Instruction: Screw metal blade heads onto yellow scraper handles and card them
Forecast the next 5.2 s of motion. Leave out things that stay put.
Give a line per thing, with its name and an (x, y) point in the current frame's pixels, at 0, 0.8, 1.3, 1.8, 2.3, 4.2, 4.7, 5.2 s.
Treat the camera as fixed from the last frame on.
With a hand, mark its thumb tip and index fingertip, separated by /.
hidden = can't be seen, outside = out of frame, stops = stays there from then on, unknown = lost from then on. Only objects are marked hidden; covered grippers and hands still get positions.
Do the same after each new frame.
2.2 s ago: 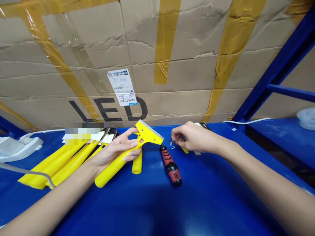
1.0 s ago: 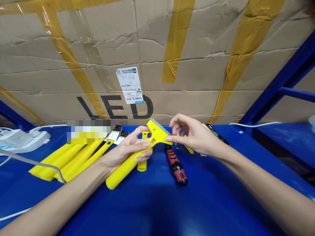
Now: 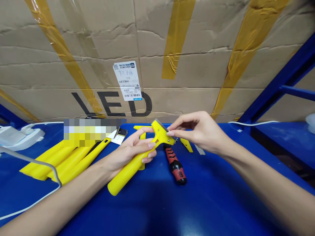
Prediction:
yellow scraper with metal blade: (140, 160) (144, 163) (139, 157) (133, 155) (134, 162) (126, 155) (125, 154) (127, 157)
red and black screwdriver: (173, 161) (173, 161) (173, 161) (183, 147) (212, 133) (191, 154) stops
small silver screw: (169, 140) (174, 148) (169, 137) (163, 132) (160, 135) (149, 129) (148, 127) (154, 128)
small silver screw: (167, 132) (161, 129) (157, 126) (149, 123) (147, 127) (135, 122) (135, 120) (141, 122)
left hand: (158, 144)/(155, 133) (162, 151)/(161, 138) (157, 141)/(155, 129) (150, 138)/(149, 123) (151, 145)/(144, 131) (142, 137)/(136, 122) (142, 137)/(136, 122) (146, 138)/(141, 123)
right hand: (168, 133)/(169, 132) (162, 143)/(165, 132) (186, 127)/(190, 126) (179, 146)/(179, 144) (212, 131)/(205, 128) unknown

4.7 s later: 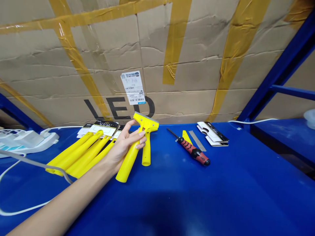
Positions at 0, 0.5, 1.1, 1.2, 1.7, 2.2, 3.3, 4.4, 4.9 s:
yellow scraper with metal blade: (134, 149) (136, 151) (143, 149) (142, 149) (141, 153) (140, 152) (145, 157) (147, 161) (148, 163)
red and black screwdriver: (191, 149) (191, 149) (193, 140) (197, 132) (215, 127) (217, 133) (206, 131) (205, 131) (209, 134)
small silver screw: (153, 126) (158, 127) (164, 127) (163, 127) (164, 131) (162, 131) (161, 132) (161, 133) (164, 135)
small silver screw: (141, 120) (146, 121) (154, 122) (153, 121) (154, 125) (152, 124) (153, 127) (153, 127) (156, 129)
left hand: (148, 133)/(142, 122) (152, 134)/(146, 123) (158, 135)/(152, 124) (157, 135)/(151, 124) (158, 137)/(150, 128) (157, 137)/(149, 127) (163, 140)/(151, 131) (166, 143)/(151, 132) (166, 144)/(152, 133)

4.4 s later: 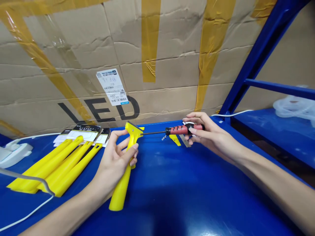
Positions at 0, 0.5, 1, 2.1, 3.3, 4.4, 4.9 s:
red and black screwdriver: (183, 130) (188, 132) (182, 132) (183, 130) (182, 132) (182, 138) (185, 133)
right hand: (189, 124)/(189, 120) (192, 121)/(193, 125) (188, 125)/(188, 121) (188, 125)/(190, 122) (186, 127)/(184, 125) (181, 142)/(177, 133) (182, 131)/(182, 130)

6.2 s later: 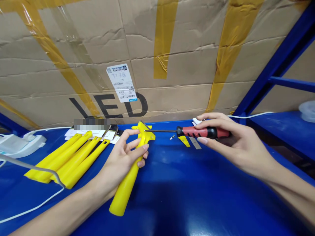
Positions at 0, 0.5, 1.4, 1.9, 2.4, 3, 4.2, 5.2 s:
yellow scraper with metal blade: (131, 170) (134, 171) (135, 175) (135, 173) (136, 176) (135, 170) (134, 176) (135, 175)
red and black screwdriver: (201, 132) (200, 132) (202, 135) (200, 131) (202, 136) (201, 131) (202, 135) (202, 140)
small silver screw: (145, 130) (146, 132) (148, 135) (146, 134) (148, 136) (147, 133) (147, 136) (150, 137)
left hand: (153, 145)/(142, 134) (156, 147)/(143, 137) (158, 148)/(144, 137) (158, 149)/(144, 137) (158, 148)/(145, 138) (156, 147)/(145, 136) (157, 150)/(145, 141) (159, 150)/(147, 139)
right hand: (201, 137)/(197, 127) (209, 127)/(208, 117) (208, 123)/(204, 122) (208, 128)/(202, 115) (209, 124)/(202, 120) (207, 125)/(203, 120) (202, 130)/(200, 130) (196, 134)/(191, 141)

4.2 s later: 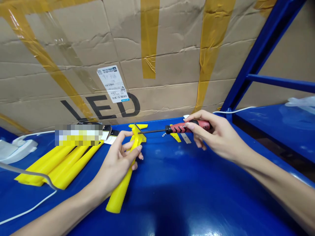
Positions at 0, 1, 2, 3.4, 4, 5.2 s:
yellow scraper with metal blade: (126, 170) (126, 169) (115, 150) (144, 160) (135, 133) (138, 126)
red and black screwdriver: (185, 127) (186, 132) (159, 145) (159, 153) stops
black and white packaging card: (188, 119) (188, 119) (188, 119) (195, 123) (183, 116) (165, 137)
left hand: (147, 145)/(136, 138) (149, 145)/(138, 136) (134, 130)/(127, 122) (160, 130)/(166, 145) (128, 126)/(132, 123) (136, 121)/(136, 116)
right hand: (186, 124)/(186, 124) (182, 128)/(179, 135) (154, 147)/(154, 147) (202, 127)/(196, 124) (182, 120)/(187, 126) (166, 149)/(170, 126)

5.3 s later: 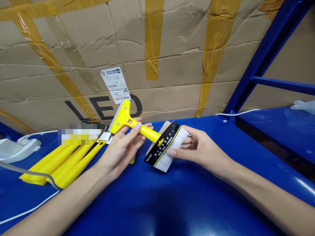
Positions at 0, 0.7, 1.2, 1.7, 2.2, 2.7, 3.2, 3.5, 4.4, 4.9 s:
yellow scraper with metal blade: (143, 130) (168, 154) (140, 140) (113, 151) (62, 138) (61, 148) (56, 150) stops
black and white packaging card: (167, 146) (150, 133) (160, 114) (128, 130) (87, 118) (81, 129) (84, 127) stops
yellow scraper handle without blade: (132, 160) (132, 160) (132, 160) (132, 160) (132, 160) (132, 160) (132, 160) (128, 145) (133, 142) (135, 145)
left hand: (143, 125)/(144, 120) (139, 121)/(144, 121) (145, 134)/(148, 136) (112, 159)/(108, 164) (55, 140)/(59, 140) (59, 140)/(62, 137) (115, 145)/(121, 143) (139, 134)/(136, 132) (141, 135)/(142, 127) (145, 138)/(147, 130)
right hand: (167, 156)/(168, 135) (151, 134)/(152, 123) (163, 110)/(165, 106) (131, 124)/(129, 119) (90, 113)/(90, 109) (88, 121)/(88, 123) (125, 121)/(129, 124) (169, 127)/(168, 126) (195, 133)/(189, 129) (193, 131)/(190, 126)

